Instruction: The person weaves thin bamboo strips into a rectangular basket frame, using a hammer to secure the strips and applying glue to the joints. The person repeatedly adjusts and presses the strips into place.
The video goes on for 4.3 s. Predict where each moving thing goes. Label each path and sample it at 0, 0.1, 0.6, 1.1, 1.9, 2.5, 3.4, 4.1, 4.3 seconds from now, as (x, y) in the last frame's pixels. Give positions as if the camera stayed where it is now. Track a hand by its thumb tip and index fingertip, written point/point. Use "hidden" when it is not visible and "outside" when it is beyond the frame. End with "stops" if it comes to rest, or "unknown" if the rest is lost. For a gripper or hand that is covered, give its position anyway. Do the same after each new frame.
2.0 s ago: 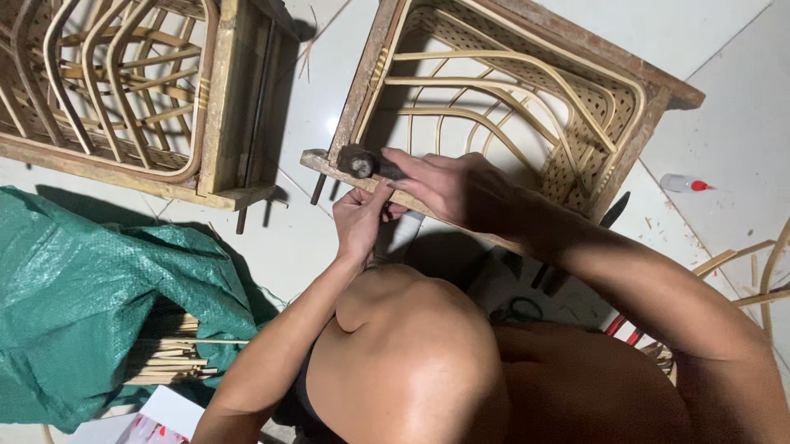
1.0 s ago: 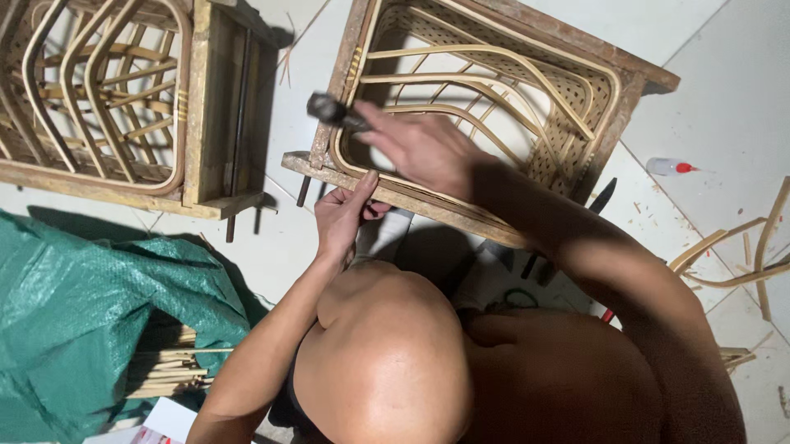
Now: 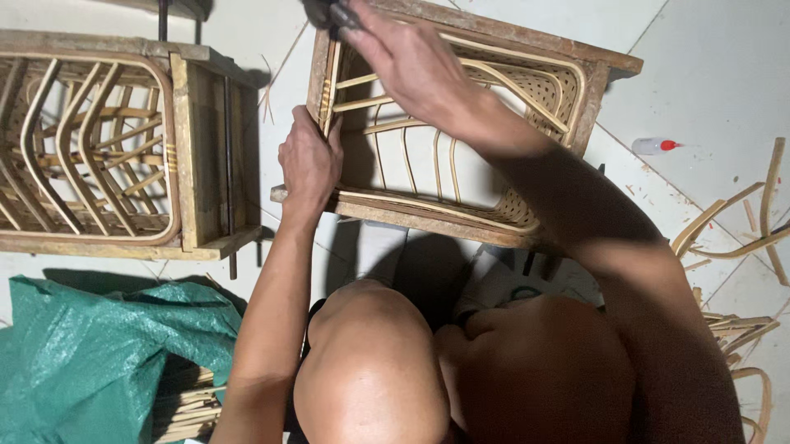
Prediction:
woven basket in wooden mould frame: (451, 130) (449, 124) (442, 128) (454, 129) (442, 126) (436, 123) (455, 121) (432, 128) (438, 124)
black-handled hammer: (343, 17) (330, 31) (501, 59) (668, 86) (667, 195) (610, 164) (610, 288) (581, 279) (581, 279)
left hand: (334, 125)/(311, 119) (334, 124)/(314, 118) (341, 124)/(310, 118) (511, 79)/(505, 13) (472, 58)/outside (460, 65)/(422, 22) (422, 208)/(446, 197) (419, 125)/(420, 73) (409, 130)/(391, 101)
right hand: (354, 39)/(346, 7) (351, 46)/(348, 22) outside (680, 103)/(668, 77) (662, 207)/(644, 204) (607, 189)/(614, 167) (601, 291)/(605, 286) (637, 277)/(643, 272) (647, 272)/(651, 269)

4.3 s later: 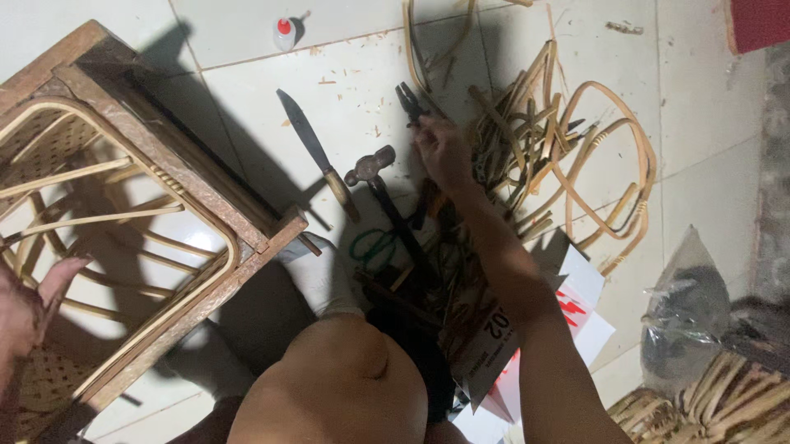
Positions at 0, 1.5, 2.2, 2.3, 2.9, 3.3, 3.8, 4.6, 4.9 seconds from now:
woven basket in wooden mould frame: (105, 234) (50, 275) (58, 275) (61, 280) (41, 270) (40, 239) (64, 245) (57, 263) outside
long curved bamboo strip: hidden outside outside outside outside (50, 262) stops
curved bamboo strip: hidden hidden hidden hidden hidden hidden outside (153, 216) (163, 209)
left hand: (78, 280)/(18, 286) outside outside outside outside (84, 378)/(23, 353) (208, 316)/(181, 285) (212, 306)/(194, 286) (34, 198)/(31, 193)
right hand: (418, 130)/(422, 120) outside outside outside outside (324, 35)/(329, 25) outside (62, 119)/(50, 104) (76, 133)/(58, 107)

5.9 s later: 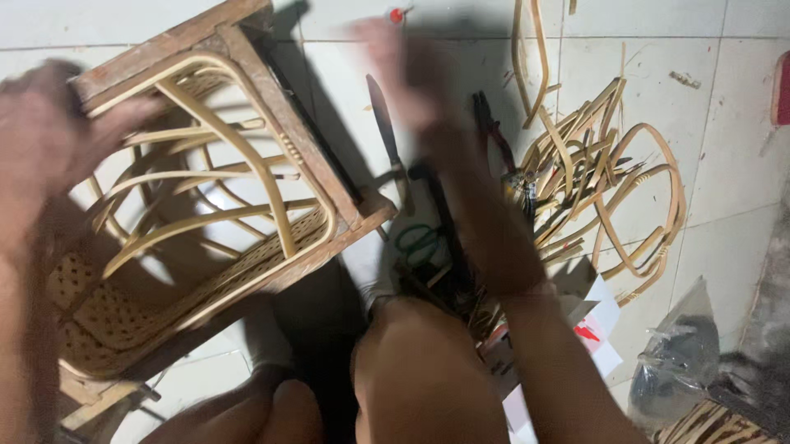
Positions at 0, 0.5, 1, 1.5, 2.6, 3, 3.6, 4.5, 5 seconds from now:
woven basket in wooden mould frame: (185, 203) (143, 208) (162, 207) (180, 207) (168, 208) (185, 199) (155, 213) (184, 197) (164, 214)
curved bamboo strip: (518, 49) (532, 33) (281, 220) (256, 233) (270, 210) (262, 233) (219, 133) stops
curved bamboo strip: (543, 68) (543, 68) (543, 68) (543, 68) (543, 68) (543, 68) (518, 34) (231, 248) (254, 249)
left hand: (142, 121)/(75, 119) (127, 121)/(52, 128) (213, 288)/(232, 264) (247, 289)/(255, 273) (140, 128)/(151, 88) (131, 125)/(147, 83) (83, 153)/(27, 154) (190, 311)/(212, 289) (80, 164)/(83, 120)
right hand: (355, 36)/(333, 3) (502, 15)/(496, 20) (242, 97)/(225, 85) (203, 119)/(180, 87) (185, 125)/(170, 88) (181, 133)/(167, 87) (517, 44)/(529, 36) (124, 141)/(98, 126) (142, 157)/(118, 122)

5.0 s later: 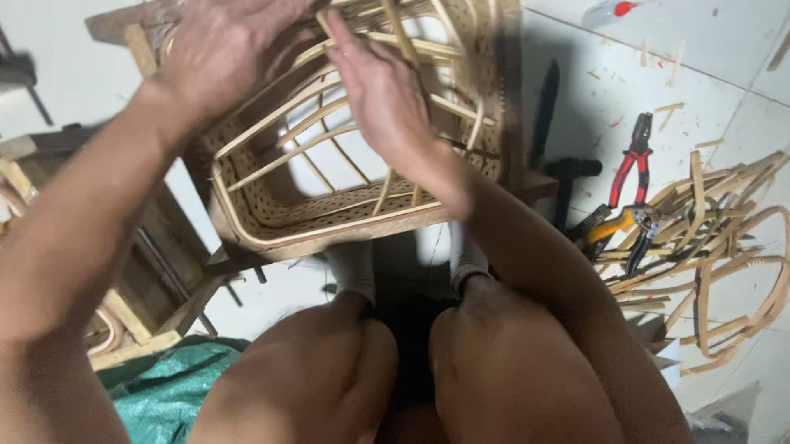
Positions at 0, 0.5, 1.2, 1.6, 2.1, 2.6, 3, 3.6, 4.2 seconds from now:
woven basket in wooden mould frame: (339, 117) (342, 100) (346, 80) (337, 78) (338, 83) (327, 68) (353, 79) (364, 84) (377, 75)
curved bamboo strip: (388, 183) hidden hidden (412, 85) stops
curved bamboo strip: (699, 195) (715, 180) (734, 163) (622, 155) (347, 135) (350, 143) outside (360, 97) (360, 97)
right hand: (344, 55)/(337, 14) (358, 47)/(344, 14) (698, 140)/(700, 134) (711, 27)/(702, 15) outside (284, 7)/outside (290, 2)/outside (541, 167)/(522, 146) (664, 223)/(656, 224)

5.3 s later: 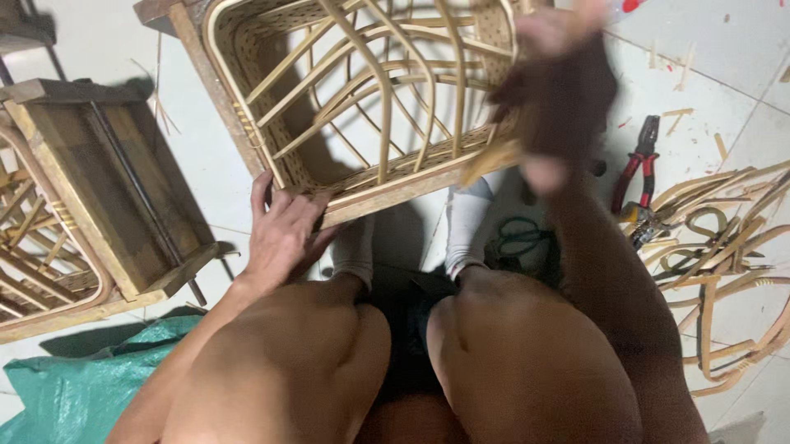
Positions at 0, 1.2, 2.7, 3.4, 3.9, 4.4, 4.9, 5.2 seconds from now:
woven basket in wooden mould frame: (364, 80) (391, 74) (348, 77) (338, 74) (345, 79) (341, 78) (333, 58) (307, 22)
black-handled hammer: (558, 186) (558, 186) (595, 193) (515, 172) (533, 172) (545, 167) (538, 170) (583, 34)
wide curved bamboo strip: (494, 158) (354, 154) (317, 83) stops
left hand: (333, 225)/(327, 188) (242, 19)/outside (293, 194)/(350, 190) (306, 203)/(352, 192) (313, 218)/(352, 194) (317, 213)/(345, 195) (310, 203)/(291, 176) (214, 149)/(161, 121)
right hand: (533, 60)/(528, 36) (315, 50)/(309, 16) (585, 209)/(582, 210) (517, 200)/(516, 173) (542, 194)/(542, 166) (553, 189)/(549, 174) (547, 192)/(547, 174) (566, 67)/(578, 49)

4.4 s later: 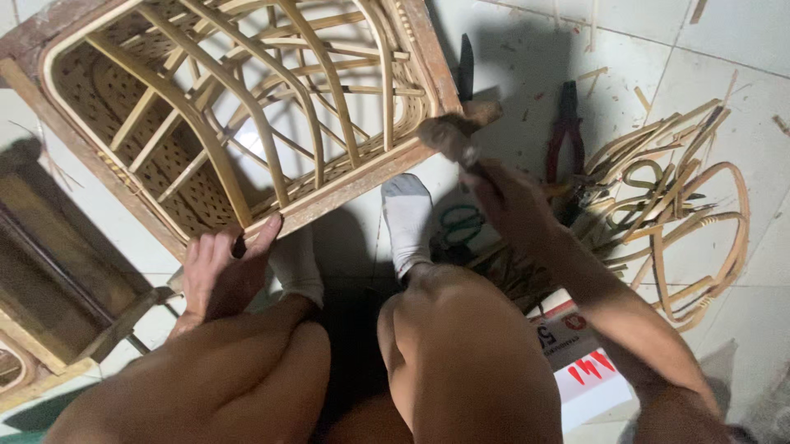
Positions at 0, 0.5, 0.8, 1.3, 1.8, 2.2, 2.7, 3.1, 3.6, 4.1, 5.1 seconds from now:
woven basket in wooden mould frame: (241, 105) (237, 85) (178, 58) (178, 39) (202, 28) (194, 56) (186, 50) (165, 51) (199, 47) (201, 34) (179, 15)
black-handled hammer: (467, 158) (457, 161) (453, 21) outside (393, 111) (40, 133) outside outside (392, 52) outside outside
left hand: (249, 243)/(272, 221) (247, 233)/(220, 210) (109, 203)/(40, 187) (158, 144)/(120, 125) (171, 173)/(138, 144) (170, 193)/(150, 167) (168, 189)/(150, 165) (178, 206)/(130, 183) (244, 210)/(256, 173) (258, 210)/(265, 171) (257, 208)/(247, 173)
right hand: (474, 179)/(469, 165) (471, 183)/(470, 165) (451, 59)/(459, 38) outside (410, 119)/(414, 105) (140, 126)/(121, 100) (32, 72)/(39, 59) outside (404, 82)/(401, 30) outside outside

